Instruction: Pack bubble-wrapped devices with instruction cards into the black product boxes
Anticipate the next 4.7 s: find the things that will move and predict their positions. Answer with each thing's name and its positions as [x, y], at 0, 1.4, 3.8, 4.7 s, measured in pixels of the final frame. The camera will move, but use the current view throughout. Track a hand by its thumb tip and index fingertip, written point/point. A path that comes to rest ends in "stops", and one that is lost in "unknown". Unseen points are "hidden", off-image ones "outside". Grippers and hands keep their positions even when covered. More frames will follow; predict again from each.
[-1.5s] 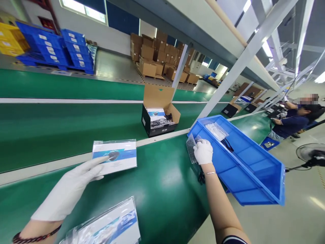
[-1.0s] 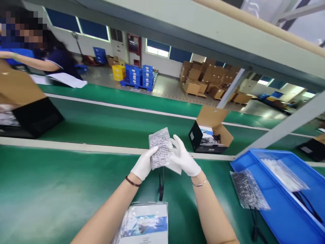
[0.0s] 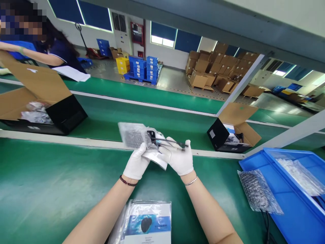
bubble-wrapped device with black cable: [136, 136] [156, 151] [133, 126] [145, 129]
instruction card in clear sleeve: [156, 155] [159, 142] [140, 130] [152, 122]
left hand: [147, 142]/[153, 137] [155, 151]/[155, 149] unknown
right hand: [186, 139]/[168, 138] [156, 158]/[158, 146] [144, 126]/[143, 120] [154, 137]/[154, 132]

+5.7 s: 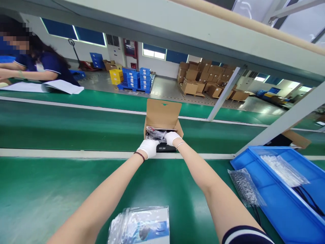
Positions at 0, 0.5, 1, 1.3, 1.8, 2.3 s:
bubble-wrapped device with black cable: [158, 138] [176, 137] stops
bubble-wrapped device with black cable: [246, 187] [246, 187] [246, 187] [240, 179] [169, 164] [161, 161]
instruction card in clear sleeve: [146, 227] [147, 231] [163, 182] [158, 172] [169, 184] [172, 183]
left hand: [154, 150]/[157, 147] [143, 153]/[144, 148] [159, 186]/[161, 183] [153, 174]/[155, 171] [172, 166]/[174, 165] [164, 166]/[167, 164]
right hand: [168, 143]/[167, 139] [160, 230]/[157, 200] [188, 174]/[188, 177] [238, 186]/[249, 185] [170, 181]/[180, 155] [166, 166]/[172, 169]

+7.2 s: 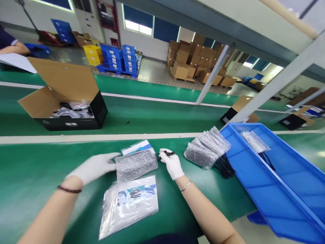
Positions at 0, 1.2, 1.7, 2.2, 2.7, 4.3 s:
bubble-wrapped device with black cable: [136, 165] hidden [89, 174] [92, 185] stops
right hand: [161, 153]/[160, 151] [260, 9]/[247, 20] unknown

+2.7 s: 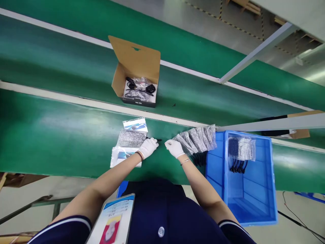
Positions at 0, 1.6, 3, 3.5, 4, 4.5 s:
bubble-wrapped device with black cable: [132, 139] [132, 140] [146, 136] [218, 121] [214, 106] [208, 109]
left hand: [155, 147]/[157, 147] [159, 143]/[159, 136] [137, 133]/[142, 132] [194, 111]/[194, 111] unknown
right hand: [167, 144]/[164, 145] [159, 144]/[159, 143] [152, 131]/[153, 128] [216, 128]/[219, 127] [224, 112]/[224, 108] [217, 112]/[213, 110]

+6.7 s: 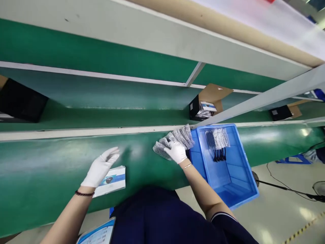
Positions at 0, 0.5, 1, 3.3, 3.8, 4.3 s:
bubble-wrapped device with black cable: [162, 150] [156, 148] [176, 165] [100, 184] [94, 110] [107, 111]
left hand: [120, 154]/[119, 149] [158, 161]/[157, 153] [176, 173]/[176, 168] [113, 173]/[116, 170] [96, 120]/[97, 117] [109, 119]/[110, 118]
right hand: [167, 145]/[171, 144] [162, 154]/[164, 155] [176, 173]/[175, 173] [112, 184]/[110, 173] [106, 110]/[107, 106] [118, 115]/[118, 111]

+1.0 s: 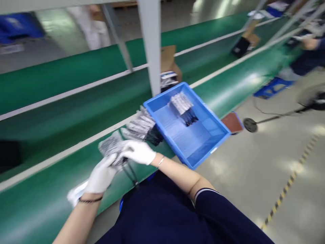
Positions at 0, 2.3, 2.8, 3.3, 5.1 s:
bubble-wrapped device with black cable: [113, 147] [48, 200] [30, 140] [53, 135] [83, 121]
instruction card in clear sleeve: [79, 193] [79, 193] [79, 193] [79, 193] [72, 165]
left hand: [120, 154]/[122, 150] [71, 183]/[75, 179] [51, 148]/[51, 144] [66, 141]/[68, 139] [94, 193]/[79, 197]
right hand: [120, 154]/[123, 154] [72, 192]/[67, 184] [42, 133]/[45, 129] [71, 133]/[71, 129] [100, 147]/[103, 145]

